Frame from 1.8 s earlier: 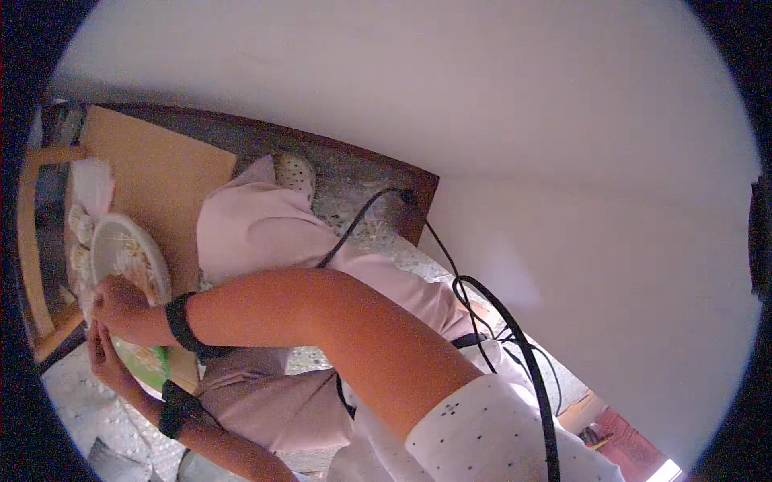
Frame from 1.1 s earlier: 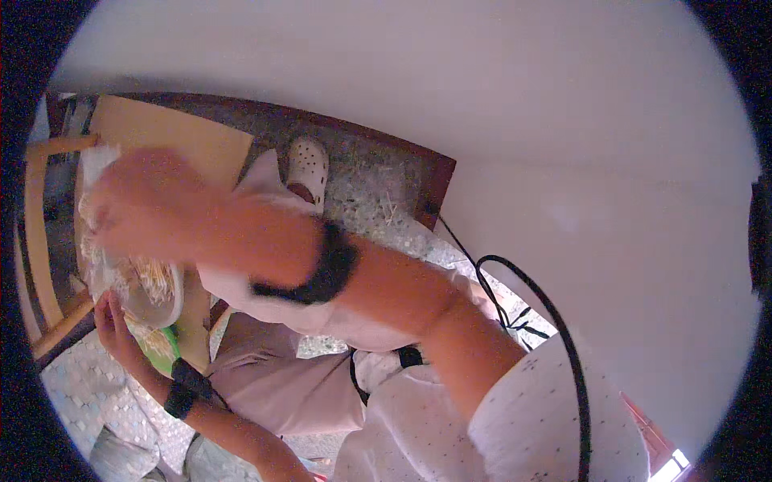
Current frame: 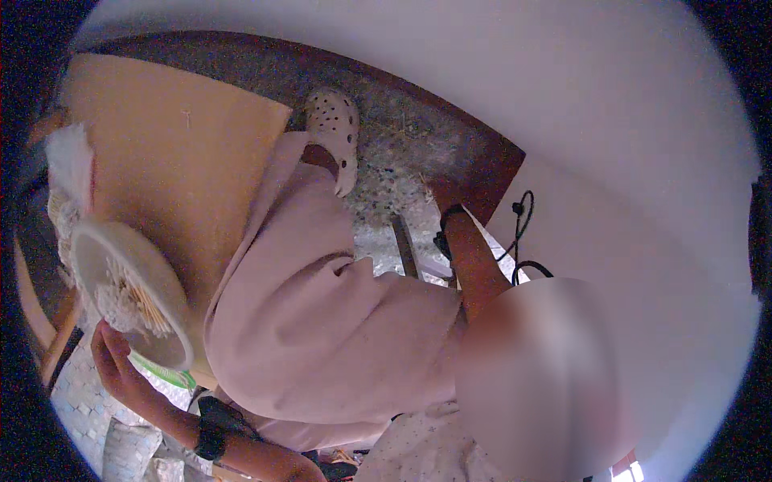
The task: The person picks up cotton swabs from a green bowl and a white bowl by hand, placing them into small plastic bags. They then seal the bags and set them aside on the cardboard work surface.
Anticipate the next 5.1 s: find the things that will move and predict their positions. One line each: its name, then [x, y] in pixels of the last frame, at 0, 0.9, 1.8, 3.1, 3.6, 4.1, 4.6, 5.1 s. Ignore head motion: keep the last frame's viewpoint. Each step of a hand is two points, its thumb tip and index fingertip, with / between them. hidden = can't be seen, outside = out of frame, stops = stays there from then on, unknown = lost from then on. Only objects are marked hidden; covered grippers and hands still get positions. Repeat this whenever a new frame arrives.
bundle of cotton swabs: [117, 306] [110, 328] [114, 320] [113, 307] [110, 296] [115, 290] [114, 308] [115, 303]
small clear plastic bag: [115, 301] [106, 322] [110, 315] [111, 299] [107, 288] [113, 284] [112, 304] [113, 294]
few loose cotton swabs: hidden hidden [427, 185] [418, 135] [423, 128] [458, 122] [400, 130] [381, 135]
left hand: [104, 332]/[103, 320] [101, 354]/[93, 341] [110, 349]/[101, 337] [108, 339]/[99, 321] [109, 325]/[99, 307] [115, 324]/[104, 309] [119, 338]/[100, 325] [108, 342]/[88, 325]
right hand: [428, 187]/[435, 179] [432, 194]/[429, 195] [420, 192]/[430, 190] [415, 144]/[409, 138] [421, 137]/[416, 134] [467, 133]/[455, 130] [396, 138]/[403, 125] [379, 127]/[371, 137]

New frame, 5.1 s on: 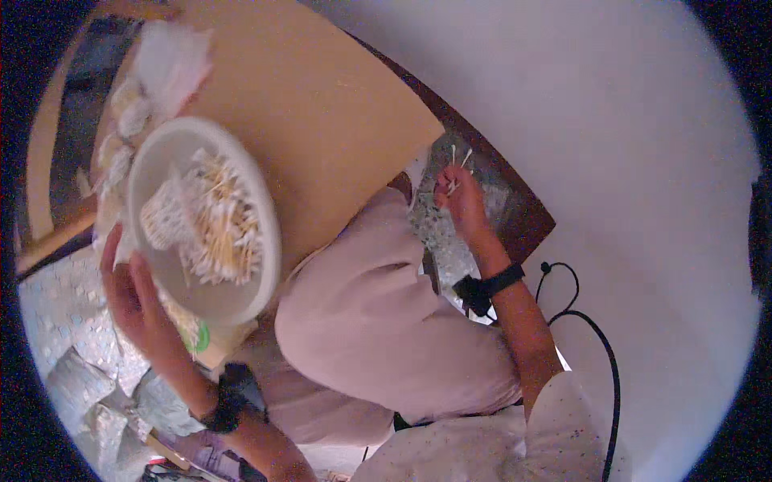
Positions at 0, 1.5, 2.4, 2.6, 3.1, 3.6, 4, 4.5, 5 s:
bundle of cotton swabs: [166, 219] hidden hidden hidden hidden hidden [215, 26] [197, 83] [172, 68]
small clear plastic bag: [169, 210] hidden hidden hidden hidden hidden hidden [162, 125] [140, 109]
left hand: [139, 254]/[121, 226] [205, 145]/[203, 121] [172, 95]/[179, 93] [169, 96]/[178, 94] [160, 128]/[164, 118] [142, 155]/[148, 153] [113, 149]/[122, 143] [157, 166]/[148, 151] [174, 167]/[156, 133]
right hand: [457, 164]/[447, 170] [257, 87]/[259, 54] [229, 25]/[235, 5] [235, 1]/outside [218, 30]/[232, 10] [246, 17]/outside [253, 63]/[257, 18] [218, 76]/[194, 16] [214, 13]/outside

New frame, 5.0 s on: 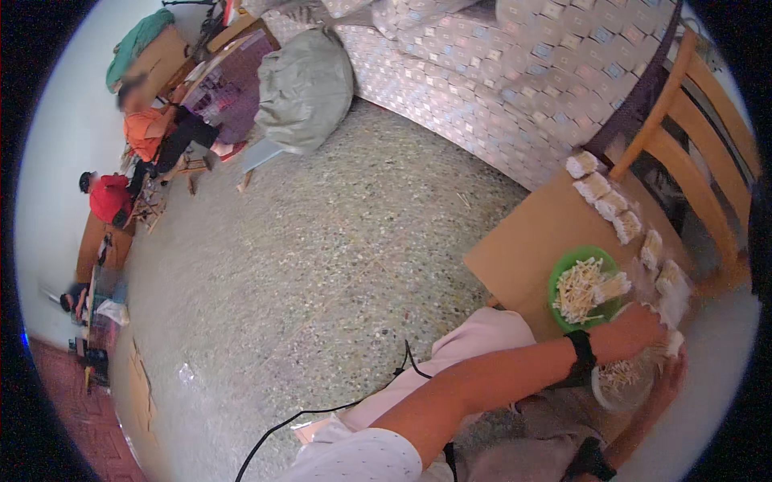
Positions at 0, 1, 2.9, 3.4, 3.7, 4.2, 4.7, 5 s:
bundle of cotton swabs: [671, 343] [658, 350] [654, 347] [658, 351] [650, 349] [646, 353] [637, 356] [630, 351]
small clear plastic bag: [671, 337] [667, 340] [677, 344] [677, 345] [679, 342] [685, 341] [688, 327] [688, 323]
left hand: [645, 342]/[658, 331] [676, 334]/[670, 323] [679, 343]/[679, 332] [681, 346]/[682, 337] [680, 334]/[681, 327] [683, 332]/[682, 325] [689, 313]/[687, 306] [688, 309]/[687, 301]
right hand: [675, 360]/[682, 345] [654, 351]/[665, 337] [631, 344]/[666, 325] [634, 341]/[660, 325] [631, 344]/[650, 330] [628, 350]/[641, 336] [623, 363]/[641, 345] [610, 361]/[645, 335]

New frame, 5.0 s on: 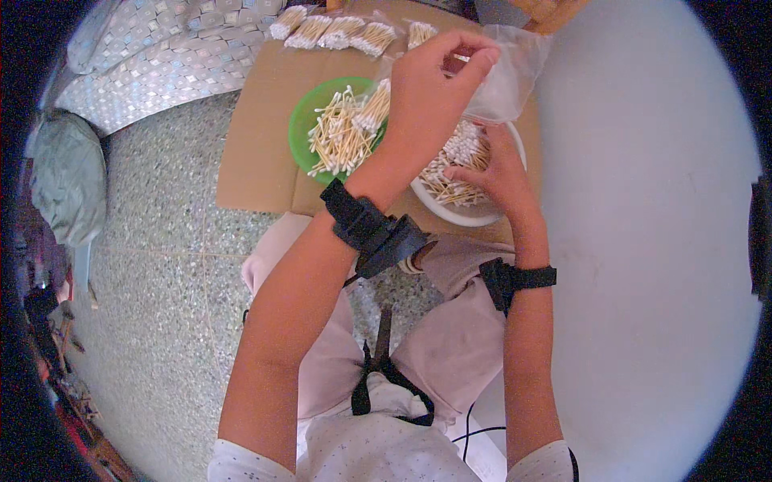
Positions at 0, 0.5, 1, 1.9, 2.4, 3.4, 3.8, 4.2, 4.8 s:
bundle of cotton swabs: [467, 147] [452, 152] [475, 142] [483, 140] [450, 147] hidden hidden hidden hidden
small clear plastic bag: [507, 75] [498, 71] [501, 75] [498, 74] [490, 66] [417, 49] [487, 57] [484, 57] [497, 72]
left hand: [491, 60]/[485, 54] [483, 58]/[477, 52] [487, 59]/[480, 54] [486, 59]/[480, 53] [466, 44]/[463, 43] [380, 38]/[373, 39] [464, 35]/[457, 38] [449, 45]/[443, 34] [373, 91]/[385, 72]
right hand: [450, 171]/[474, 122] [439, 189]/[465, 120] [462, 163]/[478, 126] [463, 154]/[485, 122] [439, 162]/[459, 119] [412, 145]/[415, 135] [487, 98]/[480, 104] [497, 121]/[492, 122] [483, 119]/[501, 112]

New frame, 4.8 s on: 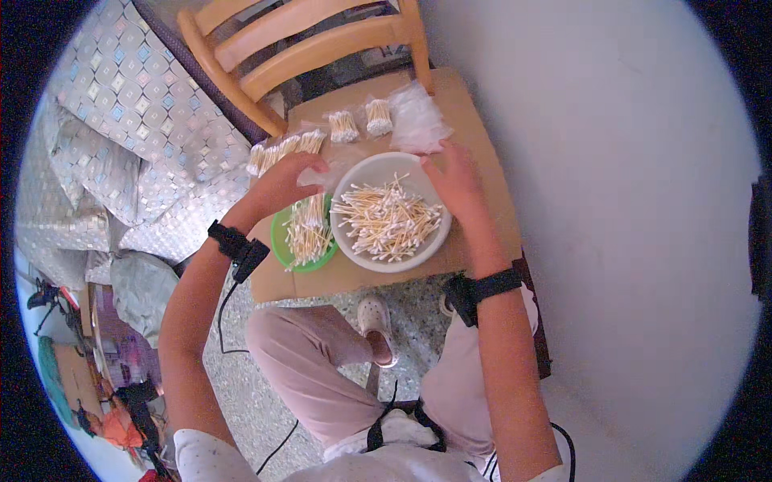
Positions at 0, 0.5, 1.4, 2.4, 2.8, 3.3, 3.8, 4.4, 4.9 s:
small clear plastic bag: [413, 111] [403, 96] [400, 108] [385, 113] [376, 109] [372, 105] [387, 108] [413, 137] [413, 137]
stack of clear zip bags: [419, 122] [419, 122] [423, 121] [412, 134] [414, 136] [402, 143] [456, 98] [463, 103] [427, 120]
left hand: [321, 190]/[324, 170] [379, 90]/[375, 77] [394, 109]/[385, 96] [368, 116]/[358, 92] [356, 103]/[357, 80] [349, 102]/[353, 79] [370, 105]/[366, 84] [392, 94]/[390, 94] [353, 127]/[359, 119]
right hand: [423, 160]/[442, 142] [455, 126]/[468, 122] [388, 140]/[394, 123] [406, 144]/[412, 126] [417, 142]/[435, 127] [411, 151]/[415, 142] [452, 106]/[455, 99] [467, 111]/[476, 108] [433, 119]/[460, 92]

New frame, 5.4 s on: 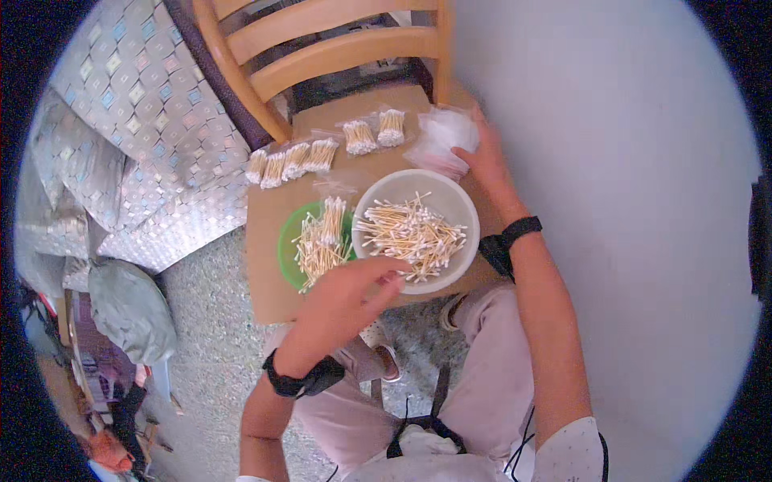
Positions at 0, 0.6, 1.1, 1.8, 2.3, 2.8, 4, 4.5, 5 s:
small clear plastic bag: hidden hidden [465, 187] [444, 186] [460, 109] [445, 152] [605, 98] [641, 65] hidden
left hand: [398, 281]/[402, 268] [426, 252]/[431, 245] [423, 225]/[411, 182] [390, 228]/[386, 213] [365, 223]/[345, 195] [345, 227]/[342, 214] [449, 280]/[454, 249] [516, 372]/[544, 339] [513, 399]/[518, 391]
right hand: [452, 149]/[475, 109] [469, 143]/[469, 135] [505, 182]/[496, 179] [481, 163]/[474, 157] [476, 104]/[480, 97] [448, 164]/[444, 147] [618, 134]/[607, 124] [639, 60]/[632, 51] [663, 46]/[652, 36]

